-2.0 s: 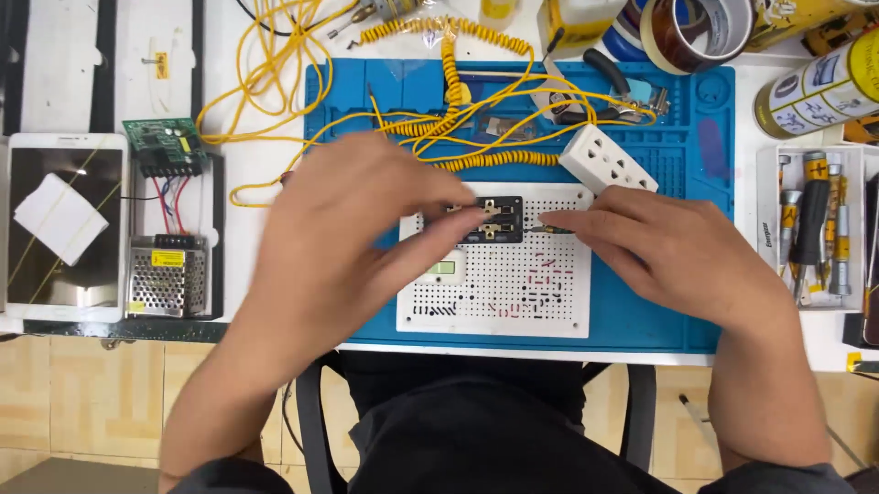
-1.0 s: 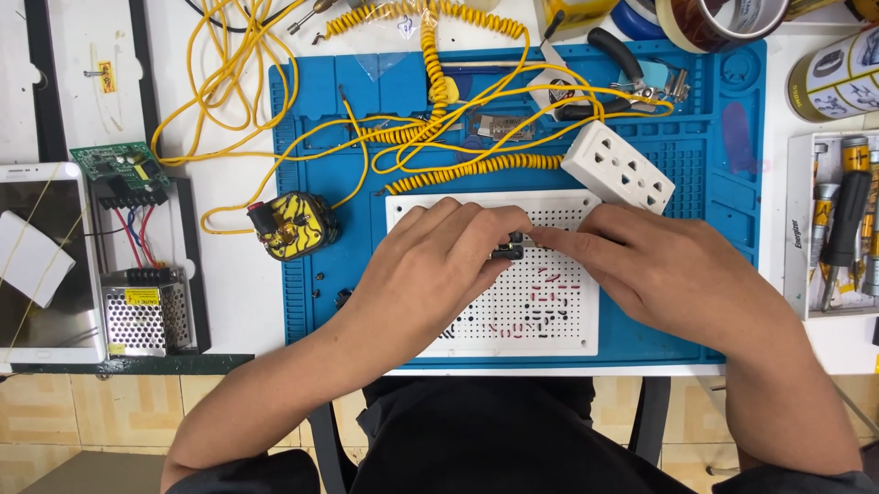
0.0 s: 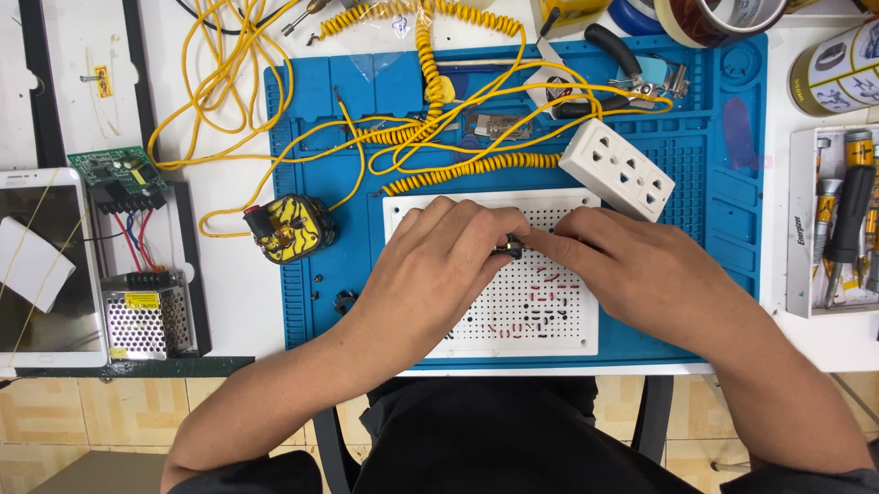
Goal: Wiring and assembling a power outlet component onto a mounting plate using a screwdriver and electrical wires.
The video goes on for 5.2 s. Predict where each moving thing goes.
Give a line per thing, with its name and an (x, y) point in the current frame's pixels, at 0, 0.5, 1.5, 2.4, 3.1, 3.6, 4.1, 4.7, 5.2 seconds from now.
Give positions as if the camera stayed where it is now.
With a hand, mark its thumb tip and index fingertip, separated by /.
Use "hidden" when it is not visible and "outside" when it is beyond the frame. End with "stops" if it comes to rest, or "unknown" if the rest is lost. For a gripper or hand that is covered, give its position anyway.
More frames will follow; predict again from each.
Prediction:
small green and orange screwdriver: hidden hidden (491, 287) (556, 224) (533, 207) (551, 215) (548, 229) stops
copper contact strip: hidden hidden (464, 258) hidden hidden (488, 270) (488, 277) (499, 270) hidden
left hand: (504, 256)/(519, 231) (506, 254)/(518, 237) (442, 274)/(476, 243) (464, 260)/(465, 276) (460, 259)/(467, 276) (485, 279)/(492, 257) (483, 278)/(493, 269) (483, 279)/(503, 258) (477, 269)/(495, 254)
right hand: (587, 262)/(527, 228) (591, 259)/(527, 231) (562, 316)/(504, 278) (506, 290)/(555, 250) (493, 261)/(500, 207) (516, 269)/(546, 250) stops

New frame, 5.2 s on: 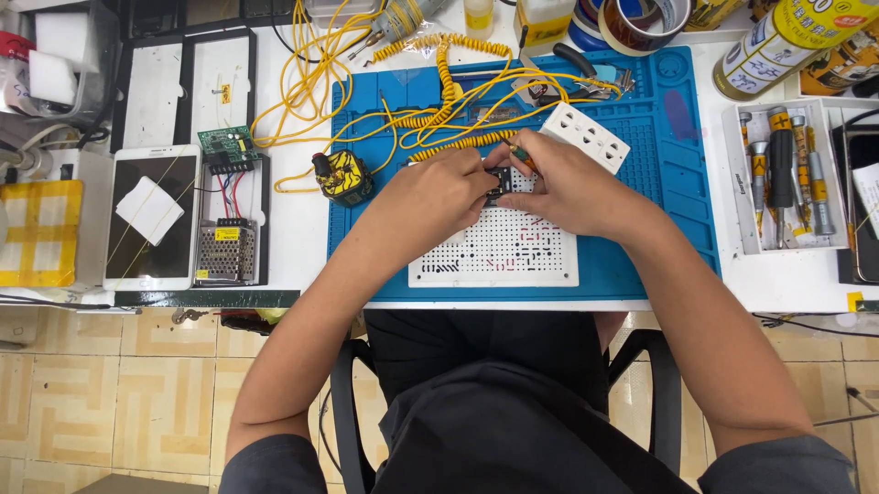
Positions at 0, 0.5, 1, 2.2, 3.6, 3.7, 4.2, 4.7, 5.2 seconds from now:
small green and orange screwdriver: (522, 159) (522, 160) (521, 161) (525, 162) (536, 151) (545, 149) (513, 268) (469, 306) (472, 342)
copper contact strip: hidden hidden hidden hidden (354, 196) (351, 207) (398, 250) (382, 321) (335, 239)
left hand: (476, 198)/(489, 186) (480, 200)/(492, 185) (475, 195)/(498, 177) (484, 208)/(507, 201) (352, 189)/(301, 158) (353, 210)/(299, 174) (382, 271)/(347, 212) (392, 320)/(384, 307) (341, 250)/(331, 236)
right hand: (507, 196)/(521, 174) (507, 197)/(522, 176) (504, 195)/(512, 169) (510, 197)/(519, 171) (498, 188)/(510, 160) (493, 189)/(523, 174) (435, 260)/(489, 291) (409, 313)/(455, 331) (436, 347)/(469, 370)

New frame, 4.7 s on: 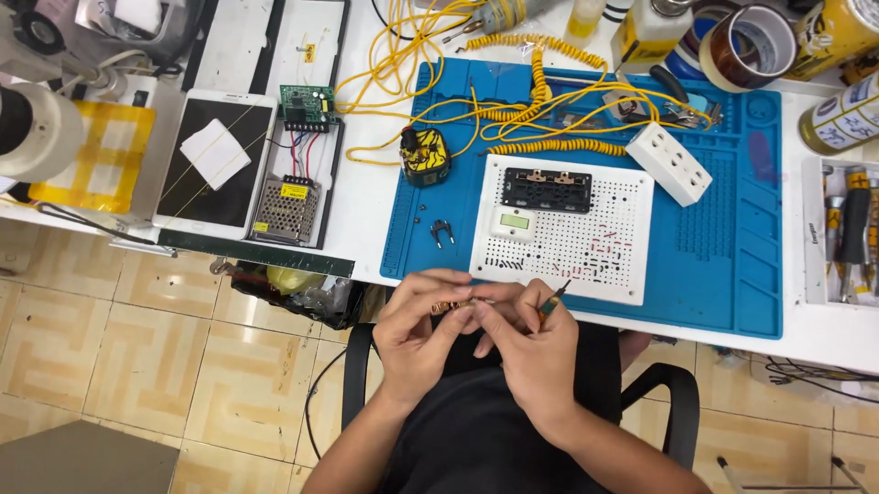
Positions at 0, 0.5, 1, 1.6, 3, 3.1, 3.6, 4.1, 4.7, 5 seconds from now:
small green and orange screwdriver: (548, 306) (533, 344) (574, 357) (543, 364) (529, 370) (528, 370) (513, 373) (571, 344) (626, 140) (626, 159)
copper contact strip: (456, 306) (421, 216) (449, 195) (444, 193) (444, 193) (444, 193) (445, 190) (440, 183) stops
yellow and black patterned device: (424, 156) (424, 156) (424, 156) (424, 156) (441, 52) stops
left hand: (471, 307)/(466, 291) (425, 228)/(420, 212) (444, 190)/(445, 186) (435, 182)/(396, 120) (459, 76)/outside (458, 79)/outside (438, 187)/(428, 179) unknown
right hand: (482, 303)/(530, 329) (493, 343)/(526, 371) (538, 355)/(566, 381) (509, 364)/(540, 387) (497, 371)/(524, 390) (495, 371)/(523, 390) (481, 382)/(522, 389) (528, 356)/(570, 369) (594, 154)/(582, 140) (587, 178)/(575, 156)

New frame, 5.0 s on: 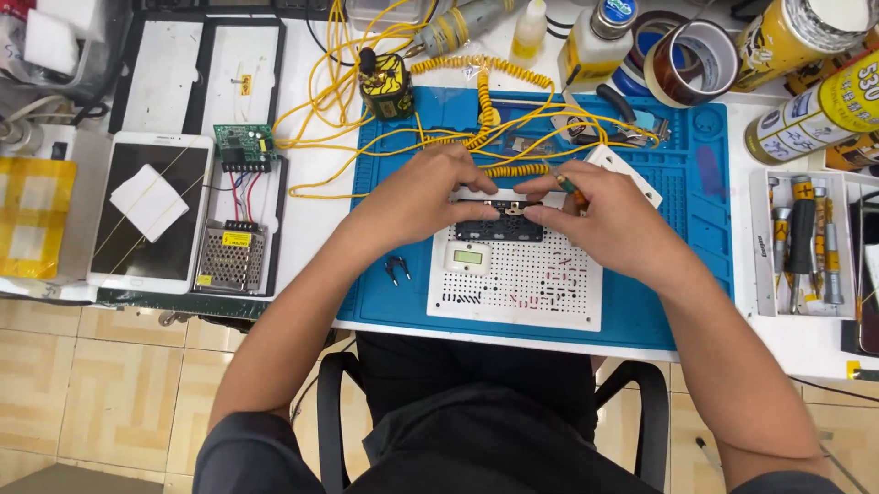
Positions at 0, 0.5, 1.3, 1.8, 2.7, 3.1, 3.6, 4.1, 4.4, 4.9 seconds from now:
small green and orange screwdriver: (573, 192) (558, 197) (552, 200) (562, 200) hidden hidden hidden hidden hidden hidden
left hand: (491, 214)/(492, 192) (491, 216)/(498, 196) (508, 226)/(505, 197) (522, 239)/(524, 195) stops
right hand: (536, 212)/(523, 189) (534, 209)/(519, 193) (535, 214)/(534, 192) (571, 206)/(546, 198) (591, 214)/(538, 196) (582, 217)/(536, 197) (591, 218)/(542, 198) (596, 213)/(542, 196) (590, 215)/(541, 196) (586, 218)/(542, 197)

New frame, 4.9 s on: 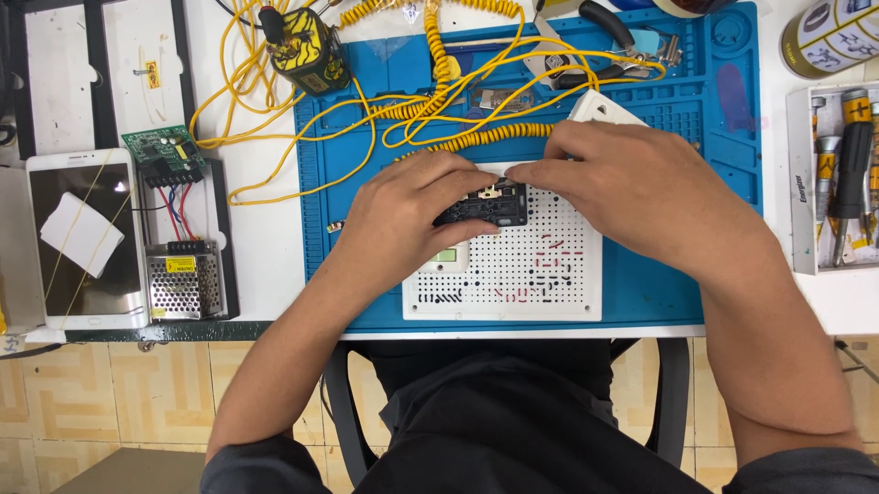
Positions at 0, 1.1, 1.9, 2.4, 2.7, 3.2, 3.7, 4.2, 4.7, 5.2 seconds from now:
small green and orange screwdriver: hidden (545, 187) hidden hidden hidden (561, 254) (549, 252) (537, 250) (525, 248) (523, 252)
copper contact strip: (483, 193) (483, 193) (483, 193) (487, 201) (491, 200) (494, 200) (472, 199) stops
left hand: (497, 228)/(492, 181) (485, 232)/(492, 177) (474, 214)/(482, 191) (480, 206)/(487, 186) (483, 204)/(485, 187) (475, 207)/(479, 196) (460, 216)/(472, 196) (433, 218)/(455, 195) (405, 201)/(452, 187) (412, 211)/(444, 184)
right hand: (575, 187)/(519, 168) (574, 192)/(531, 176) (578, 242)/(524, 205) (561, 248)/(522, 206) (556, 253)/(522, 204) (544, 253)/(513, 211) (547, 259)/(509, 226) (522, 256)/(482, 228) (512, 258)/(477, 209) (512, 251)/(475, 209)

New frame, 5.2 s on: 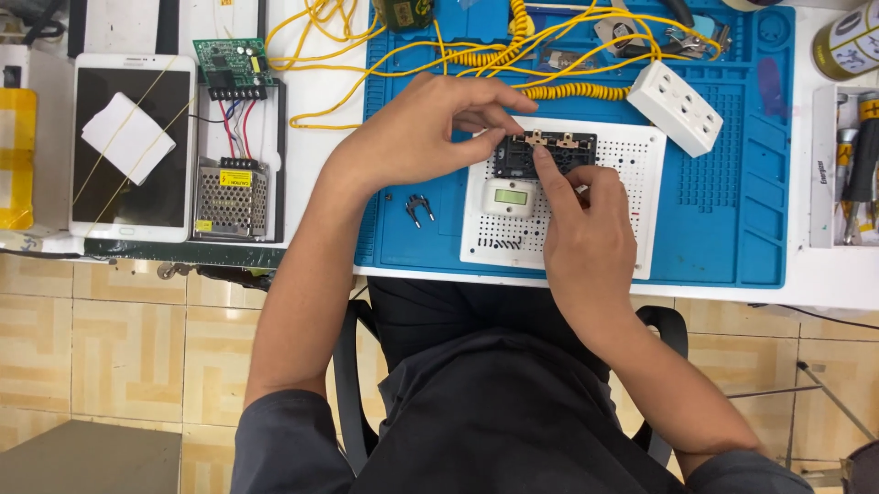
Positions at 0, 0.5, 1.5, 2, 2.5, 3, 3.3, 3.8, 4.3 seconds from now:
small green and orange screwdriver: (582, 199) (635, 182) (710, 61) (708, 98) (723, 106) (723, 99) (728, 103) (723, 122) (749, 72)
copper contact strip: (541, 140) (557, 133) (620, 44) (592, 69) (596, 70) (600, 62) (592, 68) (599, 91) (603, 64)
left hand: (496, 138)/(533, 113) (539, 134)/(548, 125) (625, 34)/outside (604, 66)/(623, 14) (612, 62)/(626, 13) (599, 50)/(625, 10) (594, 67)/(617, 31) (595, 88)/(608, 58) (593, 67)/(602, 26)
right hand: (567, 201)/(544, 151) (599, 176)/(613, 123) (637, 57)/(657, 17) (626, 72)/(636, 53) (634, 71)/(643, 58) (634, 66)/(651, 42) (634, 66)/(652, 46) (626, 88)/(651, 63) (647, 61)/(668, 33)

